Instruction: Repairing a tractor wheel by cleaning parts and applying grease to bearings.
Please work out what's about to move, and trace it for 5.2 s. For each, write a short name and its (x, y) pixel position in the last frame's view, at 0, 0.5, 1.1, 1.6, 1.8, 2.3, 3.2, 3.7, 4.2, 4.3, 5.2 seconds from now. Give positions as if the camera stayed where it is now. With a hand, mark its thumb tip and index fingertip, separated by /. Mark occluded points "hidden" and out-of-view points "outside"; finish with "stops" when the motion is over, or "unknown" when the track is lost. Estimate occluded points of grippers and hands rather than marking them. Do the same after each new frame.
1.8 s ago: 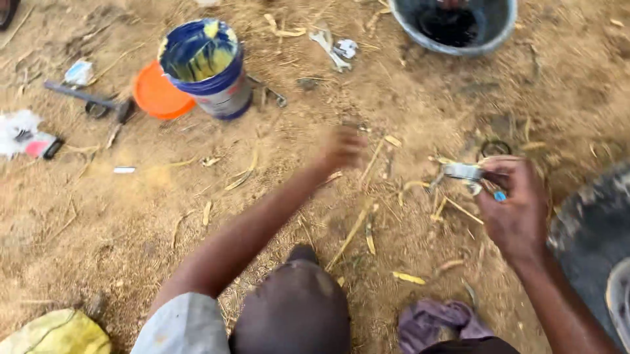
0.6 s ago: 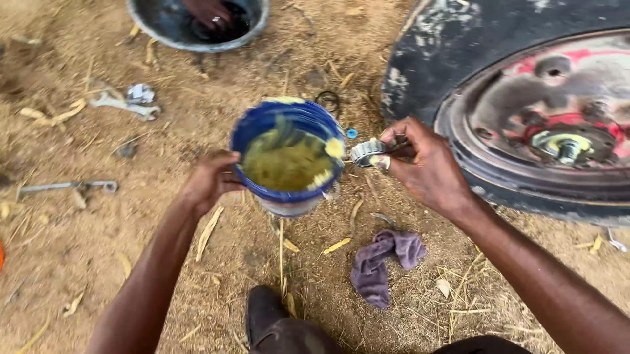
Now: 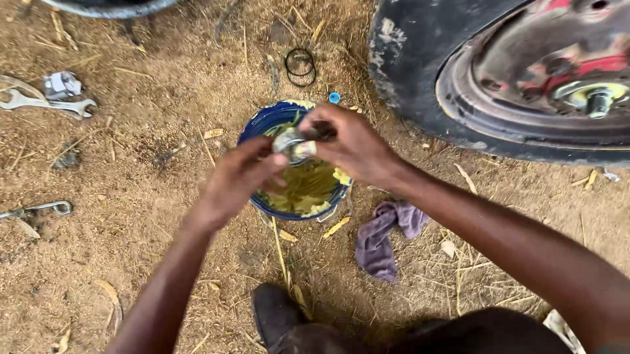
metal roller bearing: (292, 145) (260, 151) (366, 160) (523, 187) (555, 201) (598, 196) (595, 198) (624, 180) (594, 180) (597, 183) (579, 166)
left hand: (274, 159)/(278, 145) (260, 156)/(263, 153) (357, 156)/(361, 166) (496, 215)/(512, 191) (520, 223)/(548, 203) (599, 219)/(612, 185) (612, 166)/(598, 199) (585, 160)/(592, 185) (575, 151)/(574, 178) (576, 153)/(577, 181) (572, 155)/(568, 176)
right hand: (309, 148)/(308, 136) (358, 175)/(348, 180) (417, 168)/(394, 138) (521, 206)/(560, 161) (538, 208)/(577, 191) (573, 199)/(620, 202) (577, 207)/(620, 204) (607, 175)/outside (572, 183)/(613, 181) (584, 178)/(623, 169) (563, 178)/(606, 171)

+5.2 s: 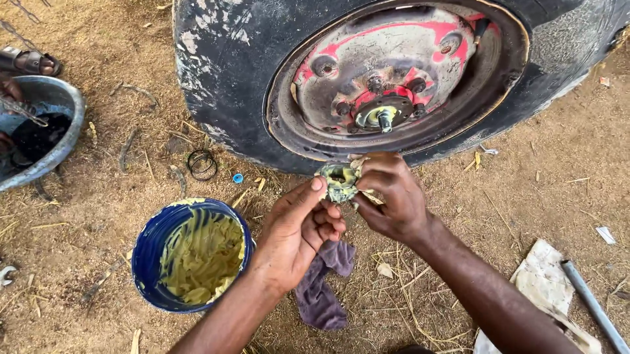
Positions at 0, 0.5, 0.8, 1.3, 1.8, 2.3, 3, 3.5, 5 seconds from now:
metal roller bearing: (339, 183) (335, 189) (336, 190) (338, 191) (336, 177) (334, 184) (340, 186) (334, 179) (334, 198)
right hand: (354, 191)/(362, 179) (349, 194)/(361, 180) (352, 197)/(363, 187) (344, 196)/(364, 175) (355, 182)/(361, 175) (345, 191)/(357, 177) (353, 181)/(365, 169) (347, 194)/(356, 185) (349, 206)/(360, 194)

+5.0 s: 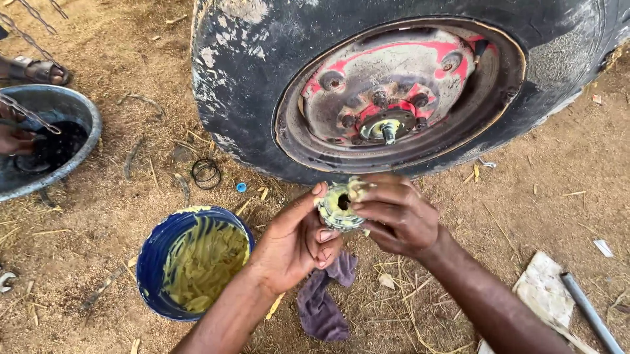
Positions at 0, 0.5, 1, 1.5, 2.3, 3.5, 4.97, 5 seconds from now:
metal roller bearing: (342, 206) (343, 202) (335, 188) (337, 192) (344, 208) (344, 194) (346, 200) (343, 202)
left hand: (313, 188)/(334, 208) (329, 199)/(333, 212) (333, 200)/(326, 198) (316, 192)/(332, 198) (318, 196)/(330, 214) (314, 195)/(341, 207) stops
right hand: (355, 214)/(366, 201) (375, 218)/(346, 199) (378, 217)/(343, 199) (368, 206)/(357, 172) (358, 226)/(362, 206) (359, 206)/(366, 194) (355, 195)/(369, 177) (352, 196)/(366, 177)

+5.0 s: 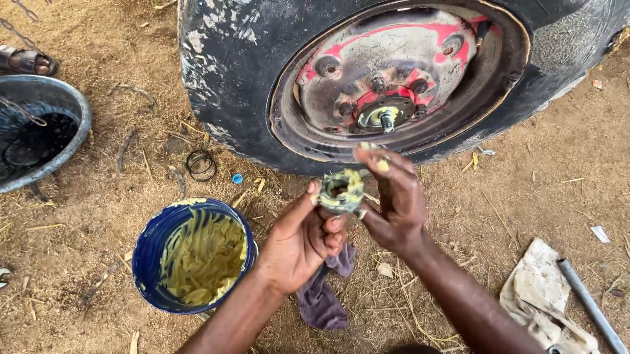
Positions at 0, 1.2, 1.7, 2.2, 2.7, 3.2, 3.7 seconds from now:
metal roller bearing: (341, 191) (338, 190) (337, 181) (337, 189) (333, 179) (336, 193) (335, 191)
left hand: (309, 188)/(334, 198) (307, 189)/(325, 202) (321, 188)/(335, 192) (309, 188)/(326, 202) (317, 189)/(329, 193) (308, 201)/(323, 204) (305, 193)/(319, 197)
right hand: (350, 185)/(364, 165) (349, 196)/(360, 180) (350, 189)/(354, 173) (348, 197)/(359, 179) (351, 192)/(352, 180) (349, 186)/(363, 172) (351, 201)/(361, 188)

